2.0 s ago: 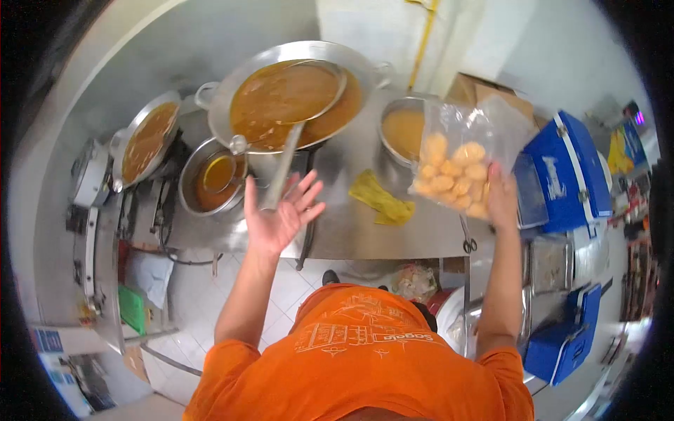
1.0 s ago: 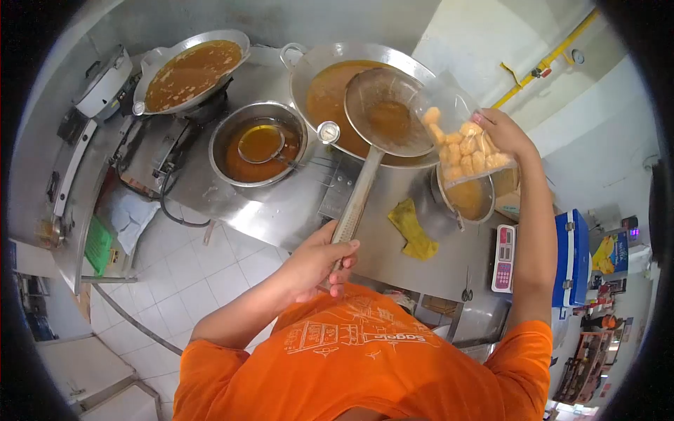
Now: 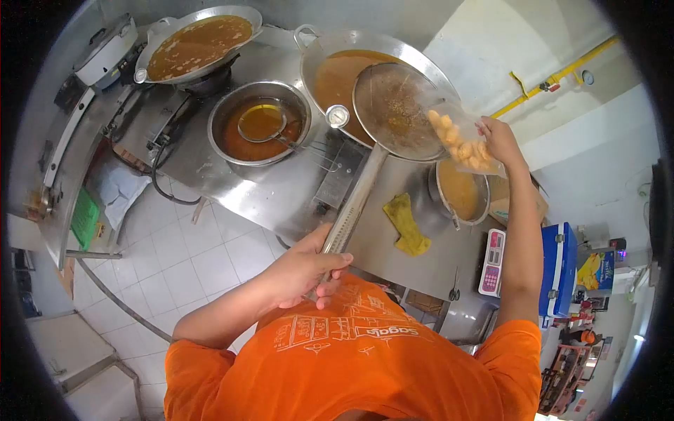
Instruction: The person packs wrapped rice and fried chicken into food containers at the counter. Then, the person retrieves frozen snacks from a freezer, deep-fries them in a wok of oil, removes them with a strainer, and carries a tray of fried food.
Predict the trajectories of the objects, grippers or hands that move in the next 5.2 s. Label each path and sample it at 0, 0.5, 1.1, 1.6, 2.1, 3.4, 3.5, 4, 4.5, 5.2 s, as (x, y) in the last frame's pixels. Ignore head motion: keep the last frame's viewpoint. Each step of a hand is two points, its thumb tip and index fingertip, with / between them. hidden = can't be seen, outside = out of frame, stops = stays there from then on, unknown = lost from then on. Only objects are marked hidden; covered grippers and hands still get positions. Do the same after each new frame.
clear plastic bag of yellow frozen snacks: (459, 138) (450, 137) (460, 135) (461, 138) (465, 140) (456, 334) (417, 330) (241, 373) (102, 360) (53, 322)
large long-handled mesh strainer: (394, 122) (397, 123) (394, 126) (389, 125) (398, 124) (404, 111) (404, 111) (404, 111) hidden hidden
few loose yellow snack pieces: hidden hidden hidden (377, 115) (394, 118) hidden hidden hidden hidden hidden
left hand: (351, 261)/(355, 237) (350, 261)/(352, 231) (340, 264)/(346, 241) (335, 265)/(341, 242) (338, 260)/(346, 232) (372, 286)/(371, 266) (379, 325)/(384, 287) (211, 372)/(233, 355) (96, 368)/(103, 362) (51, 333)/(56, 332)
right hand: (481, 124)/(482, 130) (458, 120)/(472, 121) (461, 122)/(470, 117) (463, 134)/(470, 129) (468, 131)/(480, 127) (467, 351)/(466, 348) (429, 355)/(428, 351) (254, 370)/(252, 368) (109, 361)/(100, 350) unknown

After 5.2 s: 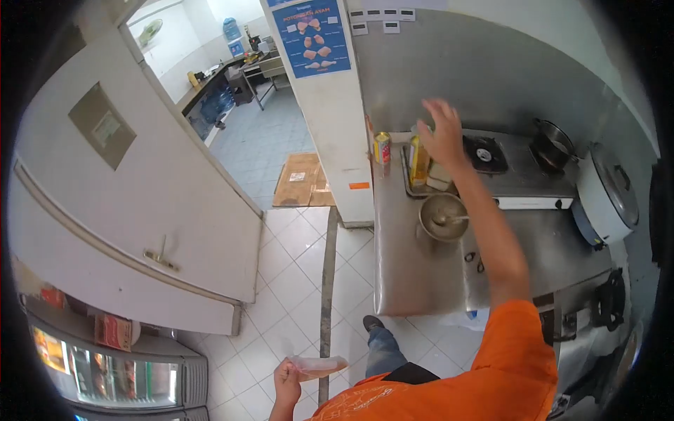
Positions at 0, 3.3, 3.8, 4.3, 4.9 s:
clear plastic bag of yellow frozen snacks: (318, 366) (295, 341) (292, 365) outside hidden
left hand: (290, 363)/(300, 370) (269, 351)/(277, 352) (270, 378)/(278, 378) outside unknown
right hand: (422, 123)/(426, 104) (389, 39)/(393, 24) (315, 263)/(312, 254) (293, 385)/(293, 380) outside

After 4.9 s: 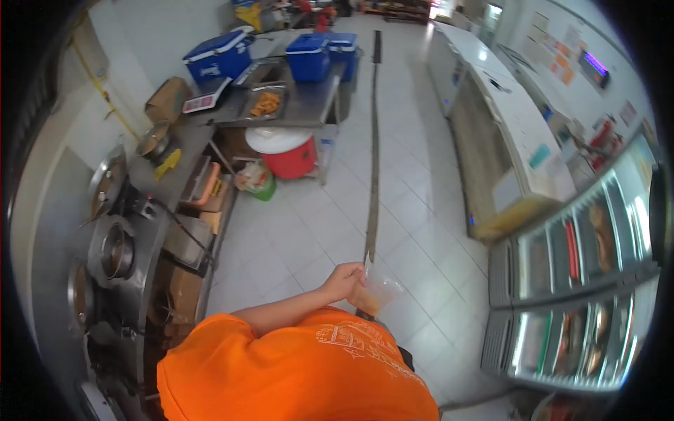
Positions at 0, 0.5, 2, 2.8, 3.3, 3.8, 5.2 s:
clear plastic bag of yellow frozen snacks: (374, 293) (362, 137) (419, 34) (444, 36) (466, 39) (465, 35) (470, 40)
white chest freezer lid: (476, 58) (476, 58) (476, 58) (480, 43) (498, 39) (494, 37) (494, 31)
left hand: (363, 269)/(361, 281) (350, 131)/(354, 138) (412, 30)/(414, 33) (439, 33)/(441, 35) (465, 37)/(465, 39) (464, 33)/(464, 35) (471, 41)/(470, 42)
right hand: (411, 376)/(408, 379) (464, 155)/(463, 155) (448, 52)/(451, 50) (462, 23)/(466, 25) (476, 17)/(480, 17) (483, 18)/(486, 15) (476, 39)/(478, 42)

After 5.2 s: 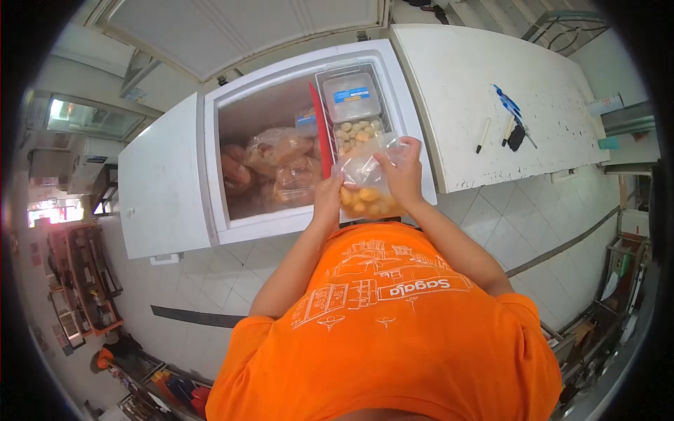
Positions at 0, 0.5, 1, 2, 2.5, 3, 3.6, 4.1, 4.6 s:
clear plastic bag of yellow frozen snacks: (368, 183) (363, 208) (362, 152) (364, 142) (364, 142) hidden hidden hidden hidden
white chest freezer lid: (242, 28) (242, 28) (242, 28) (250, 4) (303, 10) (348, 134) hidden hidden hidden
left hand: (339, 175)/(348, 179) (353, 189)/(349, 186) (362, 158)/(349, 143) unknown
right hand: (381, 153)/(391, 144) (370, 225)/(363, 195) (366, 169)/(364, 142) (438, 215)/(450, 202) (393, 358)/(391, 357) (484, 331)/(484, 330) (535, 345)/(533, 343) (558, 366)/(551, 361) (544, 373)/(542, 368)

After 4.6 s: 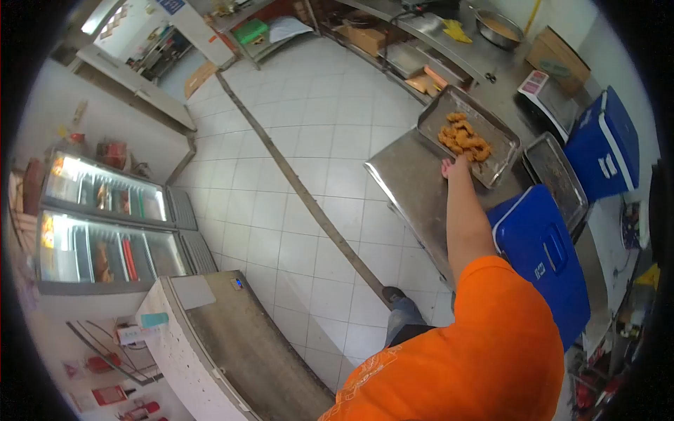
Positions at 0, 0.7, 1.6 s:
metal tray of fried chicken: (468, 136) (341, 248) outside
left hand: (329, 392)/(331, 390) outside outside
right hand: (461, 155)/(453, 160) (380, 247)/(377, 244) outside

